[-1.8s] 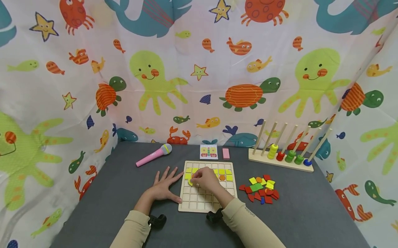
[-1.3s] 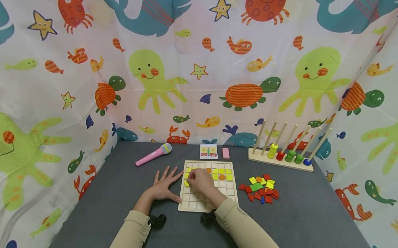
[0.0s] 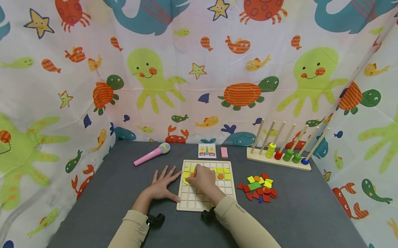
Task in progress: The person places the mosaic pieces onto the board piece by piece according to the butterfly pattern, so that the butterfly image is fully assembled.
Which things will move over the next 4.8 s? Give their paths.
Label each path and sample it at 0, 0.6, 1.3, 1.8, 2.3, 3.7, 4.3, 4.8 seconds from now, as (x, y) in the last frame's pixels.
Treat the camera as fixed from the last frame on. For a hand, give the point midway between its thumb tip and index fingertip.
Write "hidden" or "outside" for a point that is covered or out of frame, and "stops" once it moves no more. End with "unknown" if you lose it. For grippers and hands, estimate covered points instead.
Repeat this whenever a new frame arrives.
yellow square tile: (251, 179) (251, 179) (251, 179) (251, 179) (251, 179) (212, 171) (195, 180) (193, 181)
right hand: (192, 177) (202, 170) (223, 169) (242, 172) (253, 178) (212, 170) (197, 177) (194, 179)

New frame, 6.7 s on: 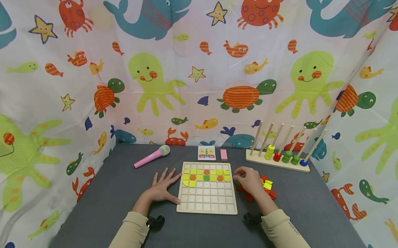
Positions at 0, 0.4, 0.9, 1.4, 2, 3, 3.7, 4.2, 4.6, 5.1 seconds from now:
yellow square tile: (261, 182) (261, 182) (261, 182) (261, 182) (259, 181) (226, 173) (202, 180) (200, 183) stops
right hand: (236, 174) (255, 176) (264, 182) (259, 180) (261, 181) (226, 172) (203, 178) (200, 181) (201, 182) (206, 177)

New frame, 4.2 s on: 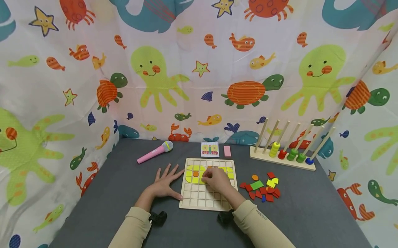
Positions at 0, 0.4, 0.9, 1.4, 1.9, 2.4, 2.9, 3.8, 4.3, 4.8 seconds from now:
green square tile: (259, 184) (259, 184) (259, 184) (259, 184) (259, 184) (259, 184) (258, 181) (226, 175) (211, 179) (209, 181)
right hand: (203, 178) (204, 179) (209, 174) (226, 171) (247, 175) (261, 182) (260, 182) (228, 174) (213, 177) (210, 178)

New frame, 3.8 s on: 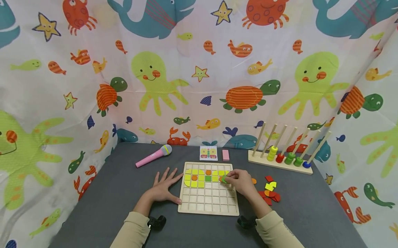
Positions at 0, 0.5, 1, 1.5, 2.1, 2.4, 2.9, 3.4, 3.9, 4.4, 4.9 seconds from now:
green square tile: (225, 179) (210, 183) stops
yellow square tile: (269, 187) (269, 187) (269, 187) (269, 187) (269, 187) (269, 187) (269, 186) (269, 186) (261, 183) (237, 180) (221, 182)
right hand: (227, 177) (212, 181) (208, 182) (212, 178) (226, 174) (239, 175) (261, 182) (271, 186) (261, 184) (239, 179) (223, 180)

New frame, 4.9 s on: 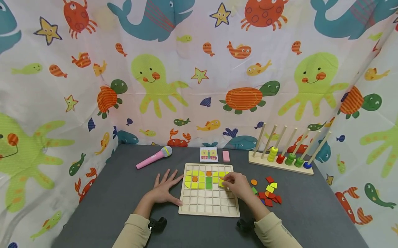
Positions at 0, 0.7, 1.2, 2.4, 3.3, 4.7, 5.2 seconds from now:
yellow square tile: (270, 189) (270, 189) (270, 189) (269, 188) (254, 182) (223, 186) (223, 187)
right hand: (224, 181) (216, 184) (222, 182) (272, 187) (257, 182) (224, 184) (223, 185)

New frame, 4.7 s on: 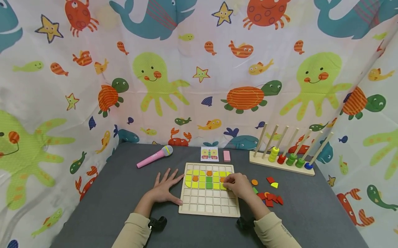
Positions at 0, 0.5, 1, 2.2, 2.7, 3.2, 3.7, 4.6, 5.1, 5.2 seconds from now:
yellow quarter-circle tile: (275, 185) (275, 185) (275, 185) (274, 185) (272, 183) (261, 175) (242, 175) (231, 186) stops
right hand: (224, 183) (224, 184) (236, 180) (276, 185) (273, 185) (258, 174) (241, 175) (233, 184) stops

